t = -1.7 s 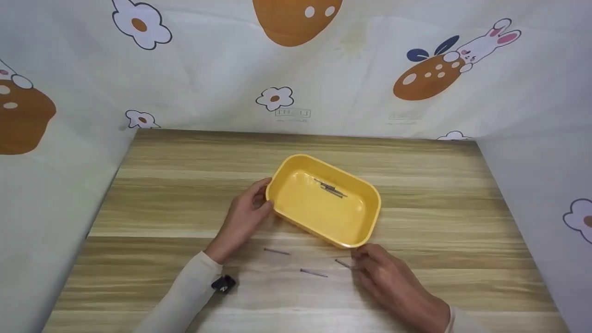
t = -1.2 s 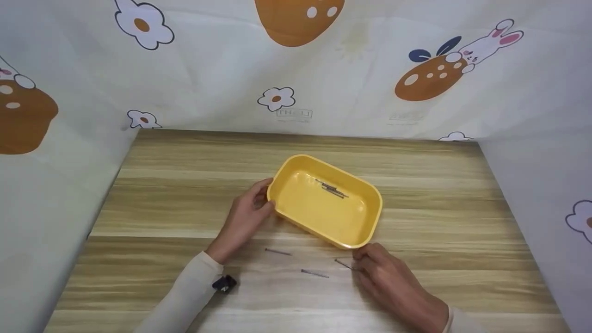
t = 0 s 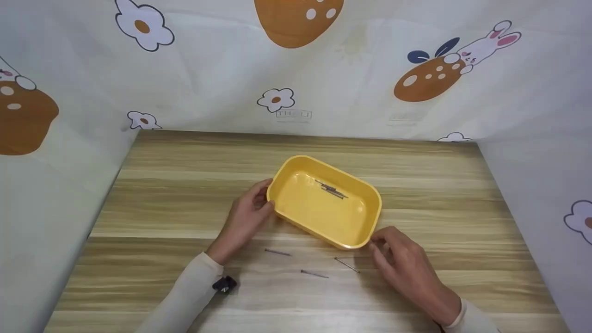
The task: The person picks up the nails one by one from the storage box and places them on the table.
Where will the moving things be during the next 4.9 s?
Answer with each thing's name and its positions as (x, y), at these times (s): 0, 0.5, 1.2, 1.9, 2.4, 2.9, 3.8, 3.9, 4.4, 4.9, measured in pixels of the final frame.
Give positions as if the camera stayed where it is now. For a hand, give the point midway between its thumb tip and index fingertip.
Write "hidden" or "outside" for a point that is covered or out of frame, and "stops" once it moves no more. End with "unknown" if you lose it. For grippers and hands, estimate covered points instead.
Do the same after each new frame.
left hand: (269, 193) (269, 193) (269, 193) (269, 193) (269, 193) (269, 191) (291, 188) (295, 189) (312, 195) (320, 201)
right hand: (368, 247) (372, 233) (374, 208) (370, 200) stops

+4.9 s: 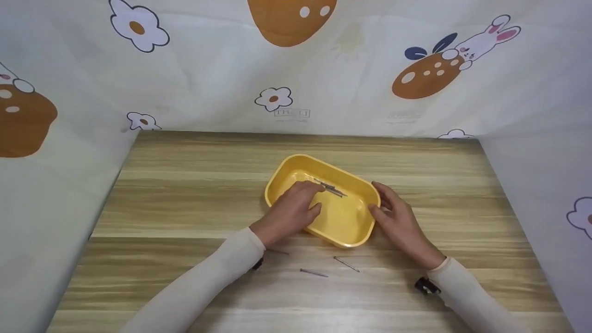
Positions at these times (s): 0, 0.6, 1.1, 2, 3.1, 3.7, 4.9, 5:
silver metal nail: (332, 191) (332, 191) (332, 191) (336, 197) (336, 198) (333, 199) (312, 202) (310, 202)
left hand: (319, 200) (324, 200) (321, 198) (319, 198) (321, 204) (315, 202) (296, 211) (293, 212)

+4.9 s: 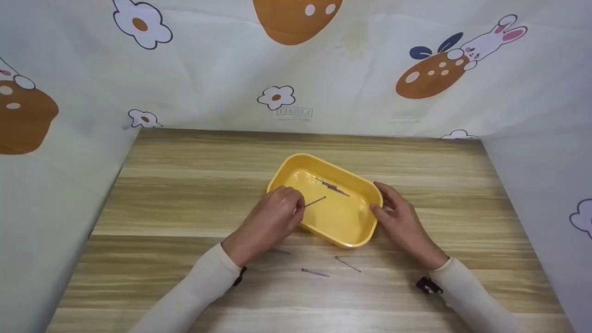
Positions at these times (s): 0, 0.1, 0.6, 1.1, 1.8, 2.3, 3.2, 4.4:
silver metal nail: (314, 202) (312, 202) (300, 206) (287, 214) (276, 232) (269, 233) (269, 235) hidden
left hand: (298, 211) (295, 212) (283, 216) (272, 225) (259, 242) (252, 240) (250, 240) (288, 219)

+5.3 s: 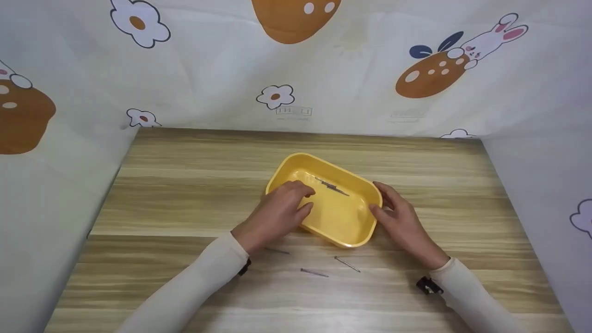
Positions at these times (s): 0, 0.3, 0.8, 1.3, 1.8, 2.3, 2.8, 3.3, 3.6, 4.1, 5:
left hand: (309, 202) (312, 195) (316, 196) (318, 193) (319, 192) (321, 192) (322, 192) (319, 190) (315, 190) (308, 186) (305, 193)

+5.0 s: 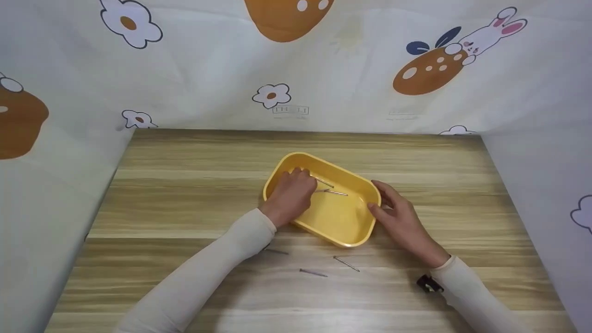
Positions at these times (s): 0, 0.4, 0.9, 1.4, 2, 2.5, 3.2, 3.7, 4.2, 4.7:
silver metal nail: (321, 191) (321, 193) (320, 194) (319, 195) (318, 199) (316, 204) (313, 207) (307, 210) (302, 216) (298, 223)
left hand: (303, 193) (303, 194) (300, 198) (299, 198) (297, 204) (296, 208) (294, 212) (290, 216) (287, 222) (283, 229)

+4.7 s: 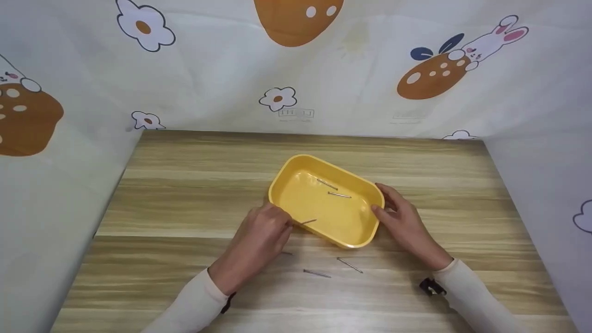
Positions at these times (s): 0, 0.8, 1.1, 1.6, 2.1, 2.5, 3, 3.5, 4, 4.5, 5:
silver metal nail: (303, 223) (298, 238) (297, 241) (293, 238) stops
left hand: (288, 229) (282, 245) (281, 246) (279, 243) (277, 241) (274, 239) (272, 238) (274, 241) (271, 215) (271, 200) (273, 195)

